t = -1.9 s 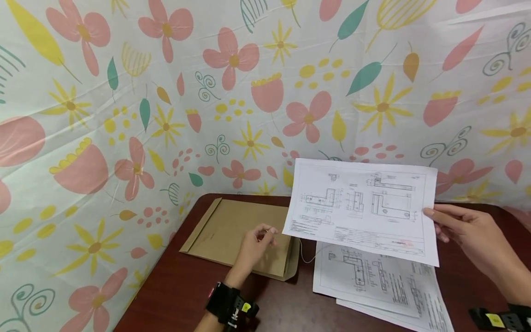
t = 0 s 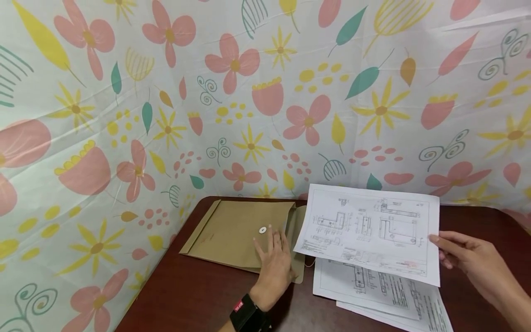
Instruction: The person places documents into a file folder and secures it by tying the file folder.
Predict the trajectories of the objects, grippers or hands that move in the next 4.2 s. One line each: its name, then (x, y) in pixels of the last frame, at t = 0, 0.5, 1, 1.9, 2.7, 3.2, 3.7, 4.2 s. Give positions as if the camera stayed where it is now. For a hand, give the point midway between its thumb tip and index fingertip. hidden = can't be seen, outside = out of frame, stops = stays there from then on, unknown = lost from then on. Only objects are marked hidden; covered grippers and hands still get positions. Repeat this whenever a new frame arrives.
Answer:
white technical drawing sheet: (369, 231) (353, 235) (347, 238) (342, 246) (330, 241) (311, 237) (299, 235) (297, 233)
right hand: (436, 239) (416, 246) (407, 256) (403, 265) (387, 253) (364, 242) (348, 237) (337, 234)

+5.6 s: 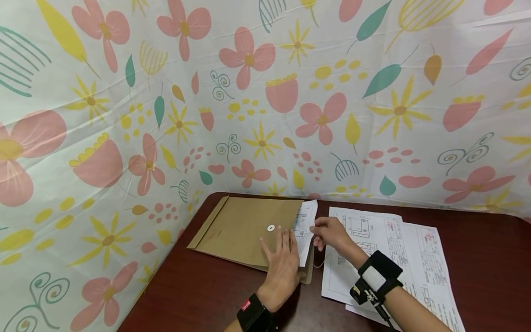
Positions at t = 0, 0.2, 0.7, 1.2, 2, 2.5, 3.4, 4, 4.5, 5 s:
white technical drawing sheet: (304, 231) (303, 231) (302, 223) (301, 216) hidden hidden hidden hidden hidden hidden
white technical drawing sheet: (370, 247) (370, 247) (370, 247) (370, 247) (370, 247) (370, 247) (370, 247) (370, 247) (379, 259) (382, 261)
left hand: (307, 253) (308, 253) (308, 253) (309, 254) (309, 255) (314, 257) (340, 244) stops
right hand: (318, 227) (315, 226) (310, 229) (304, 232) (301, 235) (322, 226) (428, 241) (412, 265) (410, 265) (409, 262)

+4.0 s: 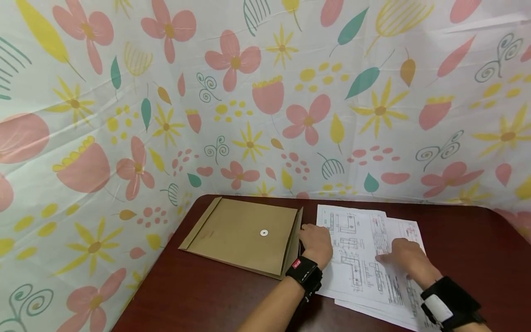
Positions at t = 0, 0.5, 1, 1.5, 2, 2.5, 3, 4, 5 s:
white technical drawing sheet: (357, 253) (358, 252) (359, 252) (366, 257) (386, 236) (376, 233) (359, 219) (365, 236) (368, 259)
left hand: (329, 242) (331, 240) (331, 240) (334, 236) (348, 226) (343, 235) (331, 222) (275, 218) (298, 256)
right hand: (395, 258) (393, 258) (392, 254) (404, 253) (425, 227) (410, 214) (401, 203) (379, 200) (374, 206)

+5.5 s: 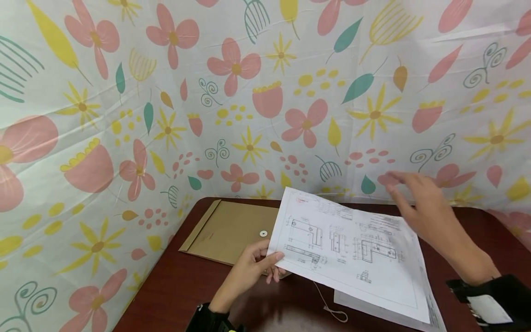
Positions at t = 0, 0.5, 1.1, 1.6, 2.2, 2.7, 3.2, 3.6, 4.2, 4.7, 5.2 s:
white technical drawing sheet: (348, 248) (345, 244) (343, 241) (345, 241) (359, 229) (362, 229) (366, 233) (367, 237) (349, 245) (340, 252) (331, 248)
left hand: (293, 253) (288, 252) (286, 252) (282, 252) (291, 258) (298, 262) (298, 267) (297, 257) stops
right hand: (397, 182) (412, 208) (411, 209) (413, 206) (432, 205) (435, 210) (436, 214) (435, 219) (410, 231) (395, 236) (388, 228)

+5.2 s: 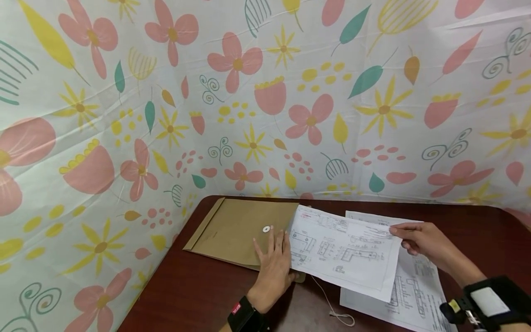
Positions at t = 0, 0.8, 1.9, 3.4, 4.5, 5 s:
white technical drawing sheet: (338, 249) (315, 241) (308, 238) (299, 238) (298, 237) (296, 228)
right hand: (397, 229) (368, 215) (359, 212) (327, 208) (316, 213) (311, 213)

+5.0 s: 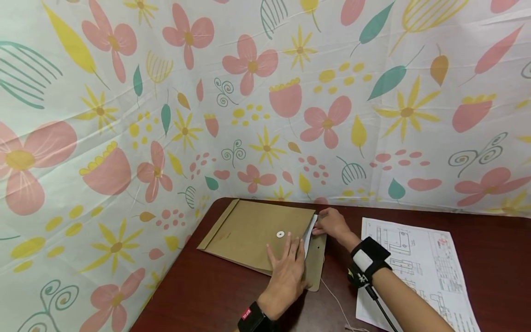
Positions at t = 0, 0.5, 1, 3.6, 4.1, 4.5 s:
white technical drawing sheet: (411, 272) (411, 272) (411, 272) (413, 276) (405, 260) (390, 249)
left hand: (315, 263) (316, 263) (323, 268) (377, 291) (358, 266) (333, 247)
right hand: (326, 218) (324, 221) (340, 218) unknown

